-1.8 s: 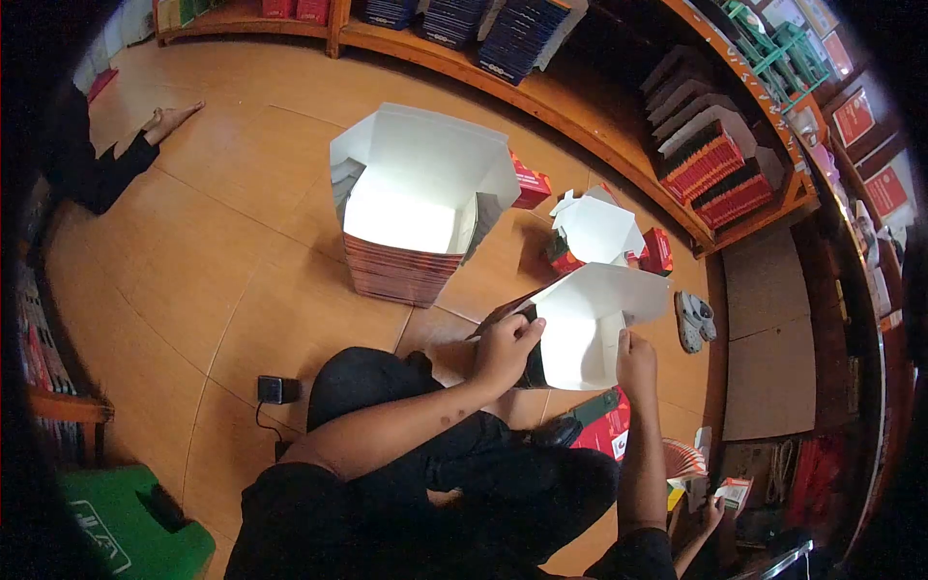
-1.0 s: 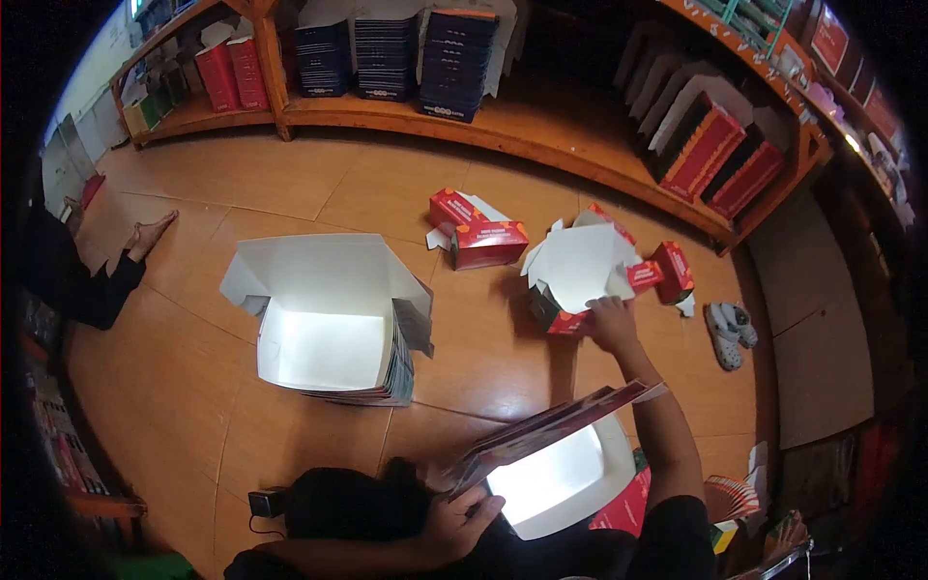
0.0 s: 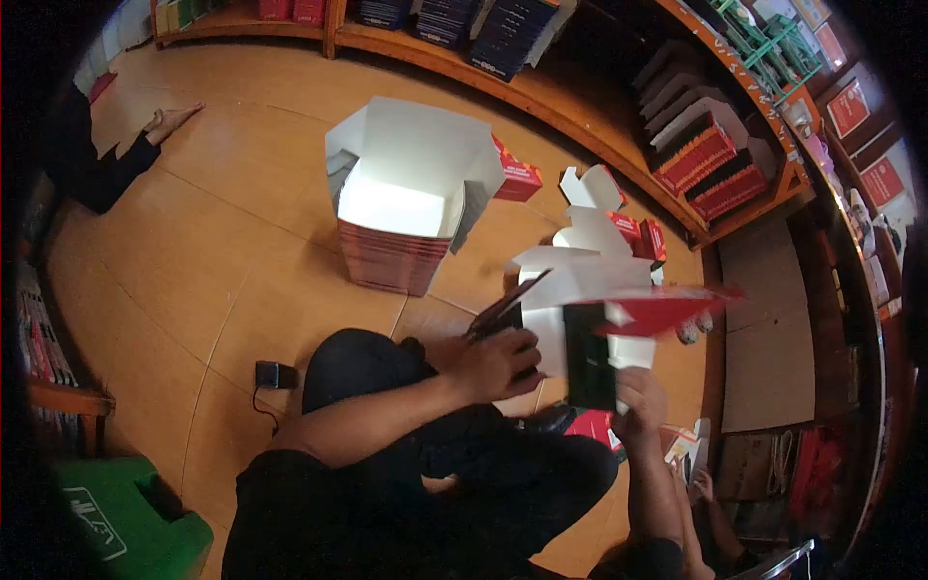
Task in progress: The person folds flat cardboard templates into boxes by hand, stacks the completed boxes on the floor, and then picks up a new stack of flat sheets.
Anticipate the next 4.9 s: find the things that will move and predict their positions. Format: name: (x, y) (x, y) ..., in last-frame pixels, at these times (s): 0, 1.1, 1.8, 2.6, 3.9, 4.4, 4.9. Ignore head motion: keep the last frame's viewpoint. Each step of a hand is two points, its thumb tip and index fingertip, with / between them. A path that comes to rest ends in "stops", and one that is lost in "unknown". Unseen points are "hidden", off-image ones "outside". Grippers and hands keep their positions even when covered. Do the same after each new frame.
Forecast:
stack of nested red boxes with white insides: (539, 326) (540, 337) (563, 330) (550, 350) (559, 338) (559, 345) (551, 344)
red and green folded box: (609, 341) (578, 328) (580, 319) (573, 331) (568, 332) (577, 333) (567, 337)
red and green folded box: (548, 267) (548, 267) (548, 267) hidden (535, 258) (579, 246) (693, 365)
left hand: (537, 379)/(535, 361) (529, 378)/(525, 349) (531, 346)/(512, 332) (524, 324)/(511, 320) (518, 353)/(511, 335) (523, 363)/(519, 347) (532, 390)/(532, 362)
right hand: (622, 382)/(620, 377) (543, 366)/(553, 367) (625, 318)/(627, 325) (602, 343)/(602, 356) (567, 278)/(576, 270) (565, 282)/(565, 283) (678, 410)/(684, 386)

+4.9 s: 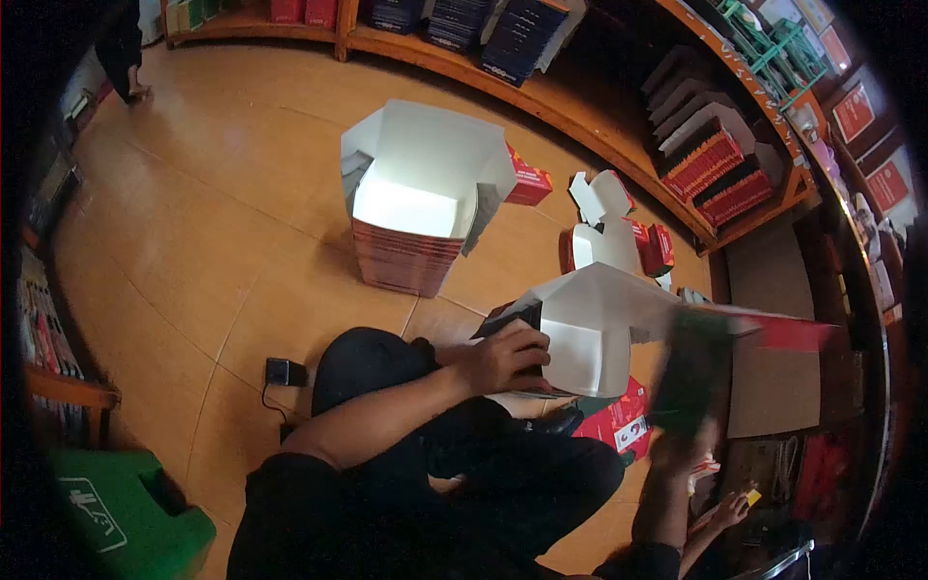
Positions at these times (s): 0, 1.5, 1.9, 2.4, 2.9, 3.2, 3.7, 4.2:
stack of nested red boxes with white insides: (563, 345) (539, 356) (551, 357) (584, 347) (576, 349) (573, 350) (576, 343) (571, 342)
red and green folded box: (703, 362) (588, 326) (599, 324) (614, 326) (596, 325) (586, 324) (569, 316) (546, 337)
left hand: (543, 391)/(544, 363) (544, 389)/(542, 342) (543, 391)/(544, 337) (551, 370)/(542, 341) (551, 344)/(536, 328) (539, 348)/(535, 326) (525, 335)/(525, 319) (526, 348)/(517, 329)
right hand: (687, 410)/(693, 386) (560, 337)/(572, 341) (560, 343)/(573, 350) (641, 340)/(651, 322) (633, 347)/(634, 349) (634, 343)/(628, 353) (631, 339)/(616, 340) (606, 289)/(610, 285)

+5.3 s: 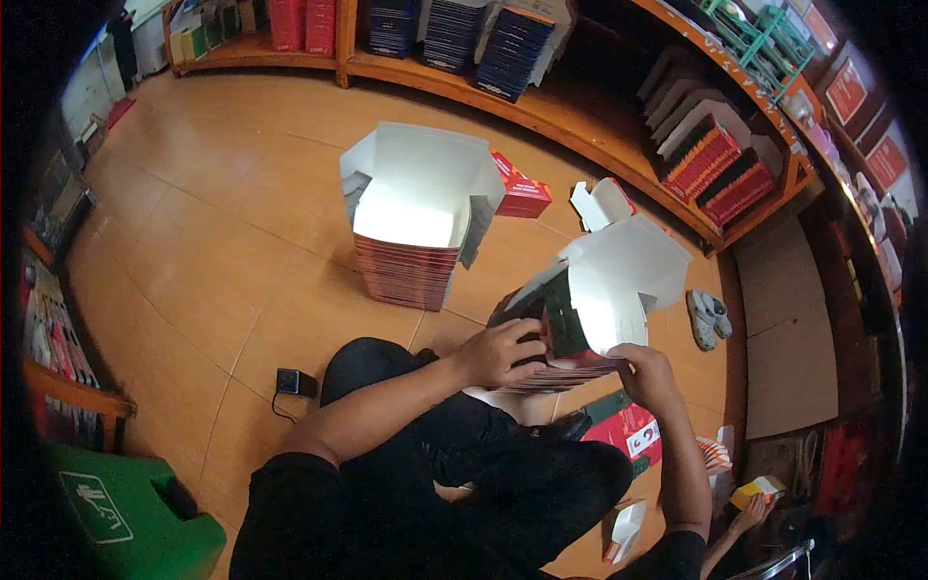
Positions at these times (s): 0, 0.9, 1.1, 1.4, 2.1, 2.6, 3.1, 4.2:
stack of nested red boxes with white insides: (548, 345) (534, 344) (540, 347) (540, 348) (564, 344) (578, 347) (535, 293) (552, 281)
red and green folded box: (602, 297) (611, 334) (617, 331) (615, 332) (619, 326) (611, 322) (529, 249) (523, 259)
left hand: (541, 371)/(541, 346) (544, 383)/(542, 369) (545, 391)/(542, 368) (546, 387)/(542, 347) (546, 381)/(545, 329) (548, 362)/(548, 318) (519, 299)/(503, 267) (528, 324)/(515, 307)
right hand: (621, 366)/(612, 358) (561, 381)/(576, 383) (560, 336)/(576, 348) (566, 341)/(575, 344) (546, 348)/(563, 355) (647, 341)/(640, 340) (616, 294)/(588, 298) (657, 312)/(650, 314)

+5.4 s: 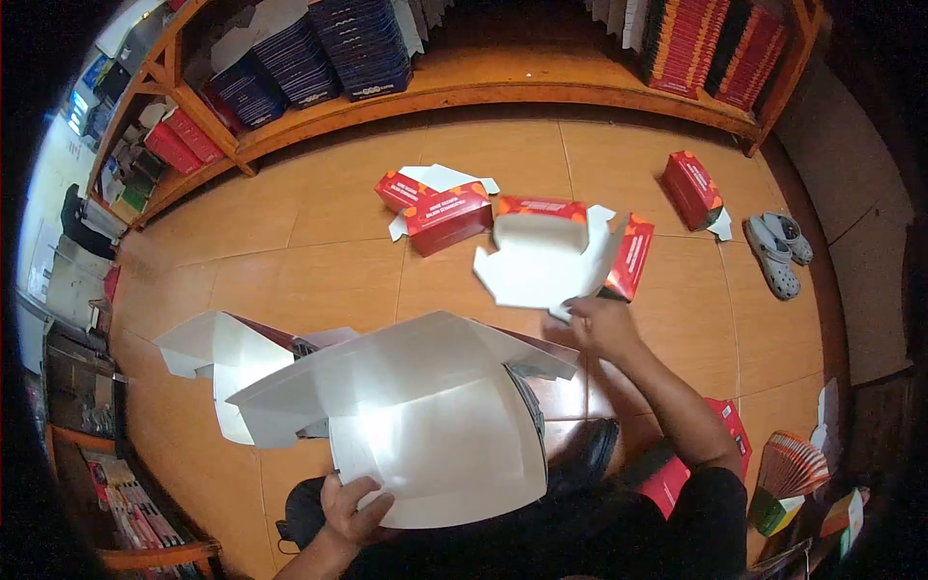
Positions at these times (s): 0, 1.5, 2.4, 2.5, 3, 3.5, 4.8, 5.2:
stack of nested red boxes with white insides: (432, 435) (446, 464) (386, 501) (376, 509) (360, 547) (341, 529) (366, 523) (397, 526)
red and green folded box: (432, 432) (446, 464) (385, 488) (374, 496) hidden hidden hidden hidden
red and green folded box: (450, 219) (431, 219) (557, 111) (669, 380) (381, 449) (394, 494) (401, 502) (415, 492)
red and green folded box: (544, 258) (570, 391) stops
left hand: (407, 521)/(389, 499) (400, 529)/(364, 519) (381, 535)/(357, 521) (381, 541)/(358, 525) (362, 556)/(356, 532) (370, 562)/(359, 544) (370, 545)/(345, 522) (326, 517)/(316, 498)
right hand: (581, 305)/(577, 294) (424, 202)/(436, 172) (636, 302)/(636, 258) (622, 573)/(625, 544) (490, 562)/(467, 573) (450, 564)/(434, 556) (352, 523)/(397, 527) (536, 542)/(535, 504)

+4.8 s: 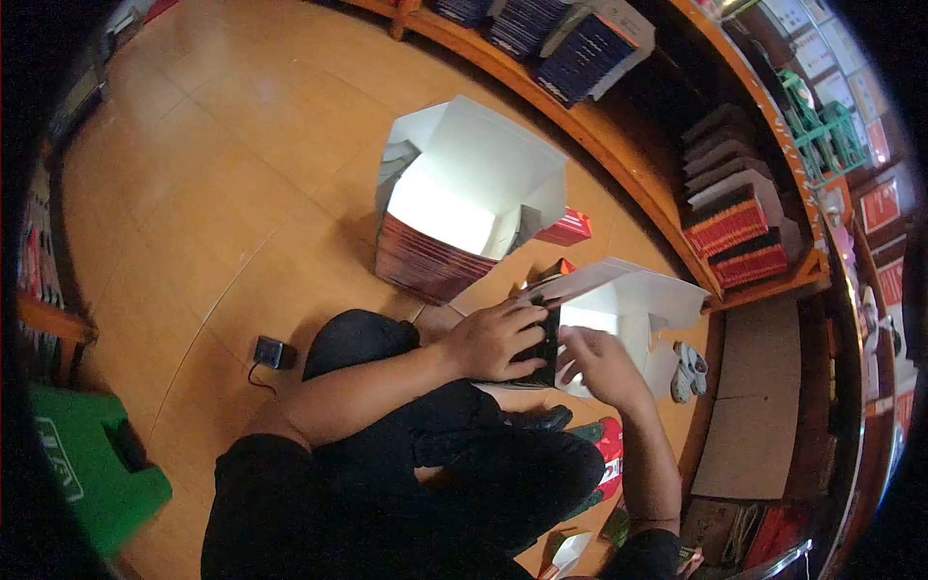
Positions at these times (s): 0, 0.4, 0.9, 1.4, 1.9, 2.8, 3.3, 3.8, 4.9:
stack of nested red boxes with white insides: (573, 336) (585, 345) (585, 351) (594, 342) (576, 349) (539, 346) (553, 347) (563, 353) (522, 350)
red and green folded box: (609, 326) (600, 331) (601, 331) (604, 329) (585, 335) (541, 344) (554, 344) (574, 349) hidden
red and green folded box: (629, 332) (629, 332) (629, 332) (629, 332) (629, 332) (629, 332) (585, 288) (737, 354) (596, 347)
left hand: (537, 363)/(536, 337) (541, 324)/(544, 307) (634, 365)/(612, 351) (627, 365)/(598, 366) (554, 301)/(525, 299) (507, 335)/(490, 337) (506, 350)/(512, 339) (528, 398)/(524, 377) (530, 384)/(526, 373)
right hand: (575, 331)/(571, 350) (651, 368)/(641, 358) (613, 386)/(620, 387) (609, 385)/(609, 385) (620, 368)/(612, 377) (644, 349)/(629, 353) (603, 280)/(596, 275) (696, 407)/(716, 387) (552, 388)/(565, 398)

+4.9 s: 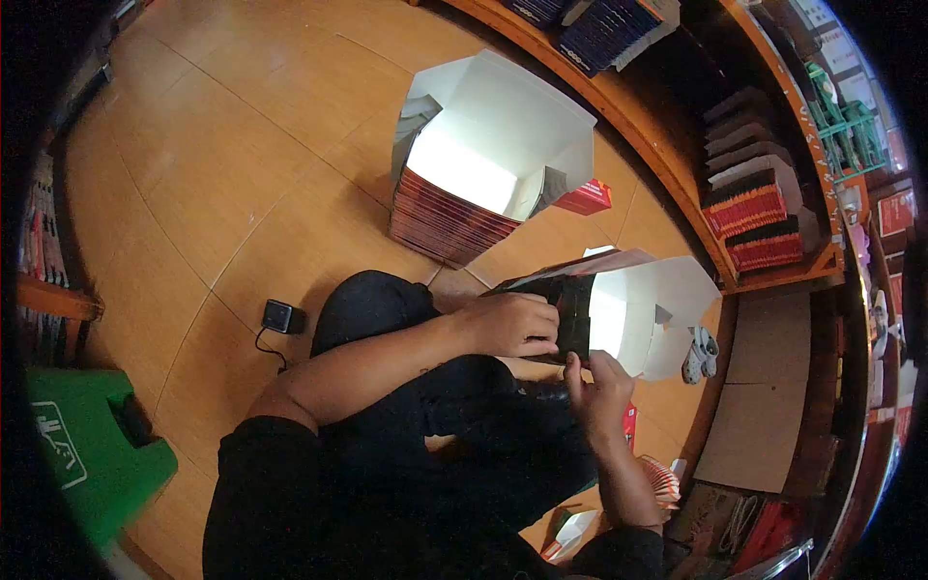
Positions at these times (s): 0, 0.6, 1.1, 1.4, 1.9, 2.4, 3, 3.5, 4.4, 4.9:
stack of nested red boxes with white insides: (544, 316) (542, 316) (571, 335) (577, 326) (586, 328) (593, 330) (602, 328) (600, 321) (605, 331) (559, 328)
red and green folded box: (624, 316) (620, 321) (625, 329) (621, 319) (621, 319) (629, 321) (625, 321) (603, 320) (630, 331) hidden
red and green folded box: (609, 275) (609, 275) (609, 275) (609, 275) (609, 275) (609, 275) (609, 275) (611, 282) (661, 356) (648, 353)
left hand: (551, 352)/(547, 341) (548, 357)/(541, 348) (547, 357)/(545, 340) (552, 348)/(550, 320) (554, 349)/(560, 309) (549, 338)/(558, 304) (565, 325)/(575, 298) (551, 329)/(551, 308) (571, 377)/(591, 372) (572, 379)/(588, 358)
right hand: (573, 358)/(586, 369) (564, 357)/(576, 367) (575, 305)/(580, 307) (578, 304)/(581, 291) (569, 307)/(569, 305) (607, 308)/(598, 319) (658, 339)/(645, 332) (627, 318)/(643, 313) (660, 420)/(647, 422) (655, 401)/(646, 403)

